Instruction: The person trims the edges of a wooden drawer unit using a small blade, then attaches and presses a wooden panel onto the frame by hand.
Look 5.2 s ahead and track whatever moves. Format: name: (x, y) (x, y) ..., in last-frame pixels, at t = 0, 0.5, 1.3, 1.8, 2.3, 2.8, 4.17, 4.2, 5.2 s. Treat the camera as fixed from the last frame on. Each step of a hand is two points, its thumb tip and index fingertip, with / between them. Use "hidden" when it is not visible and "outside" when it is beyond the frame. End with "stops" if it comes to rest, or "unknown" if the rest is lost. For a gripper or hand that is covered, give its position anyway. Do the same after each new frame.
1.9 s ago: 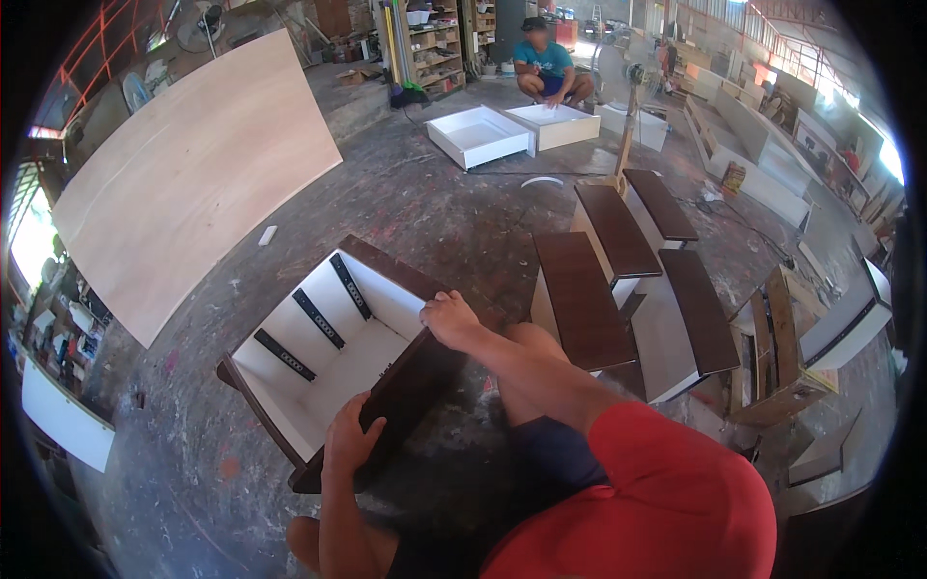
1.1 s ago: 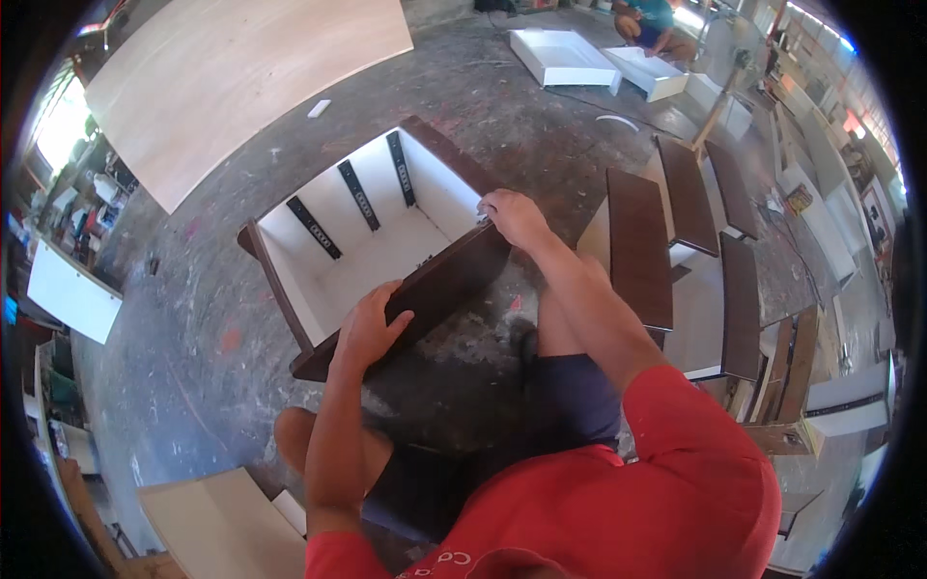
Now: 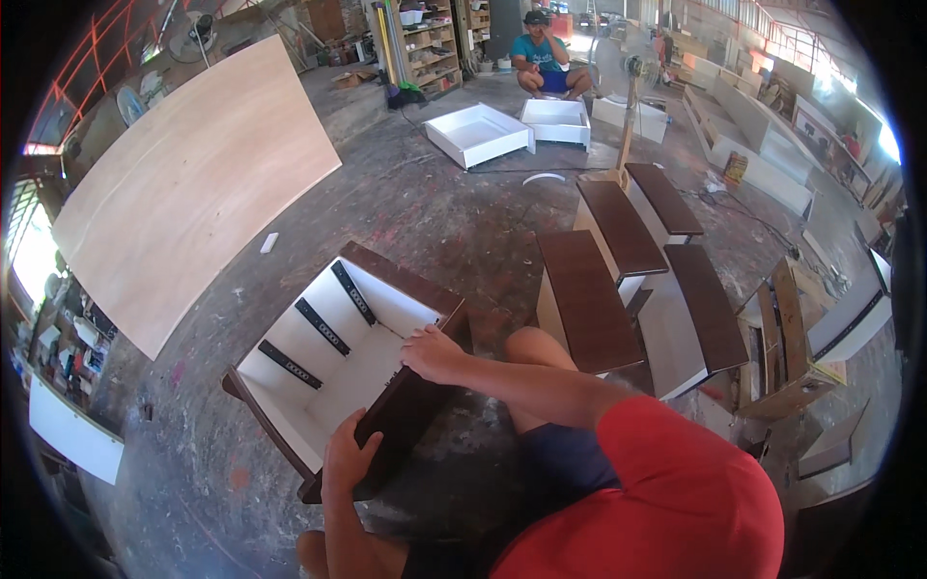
small metal blade: (403, 352) (410, 351) (395, 375) (389, 363) (418, 324) (387, 383) (321, 462) (323, 459) (317, 446)
left hand: (379, 435)/(361, 410) (385, 429)/(367, 405) (377, 436)/(358, 411) (392, 420)/(375, 394) (418, 391)/(403, 369) (403, 413)/(385, 392) (301, 456)/(294, 434) (300, 456)/(293, 435) (302, 446)/(298, 428)
right hand: (412, 364)/(409, 365) (423, 356)/(422, 355) (409, 378)/(403, 376) (398, 378)/(398, 378) (430, 337)/(429, 338) (399, 386)/(395, 386) (336, 467)/(333, 463) (339, 464)/(336, 461) (331, 471)/(332, 466)

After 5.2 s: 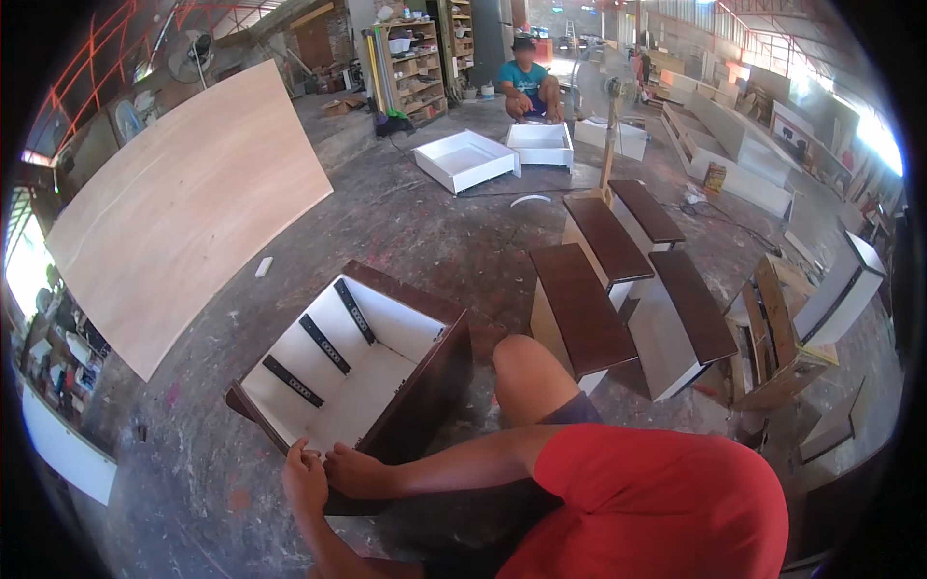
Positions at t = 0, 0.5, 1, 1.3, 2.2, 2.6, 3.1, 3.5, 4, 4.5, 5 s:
small metal blade: (324, 459) (324, 462) (336, 461) (336, 459) (337, 453) (336, 457) (352, 447) (375, 417) (389, 402) (401, 386) (439, 333)
left hand: (311, 457)/(305, 440) (311, 454)/(305, 436) (312, 454)/(305, 436) (318, 449)/(313, 430) (319, 445)/(315, 431) (319, 445)/(316, 430) (315, 455)/(309, 440) (335, 457)/(329, 447) (367, 466)/(351, 450) (372, 455)/(360, 439) (390, 428)/(379, 413)
right hand: (339, 483)/(340, 479) (338, 480)/(339, 476) (350, 471)/(350, 470) (340, 477)/(343, 474) (344, 472)/(343, 468) (350, 475)/(352, 472) (368, 458)/(362, 455) (388, 417)/(380, 418) (400, 403)/(393, 404) (416, 384)/(406, 384) (449, 335)/(445, 337)

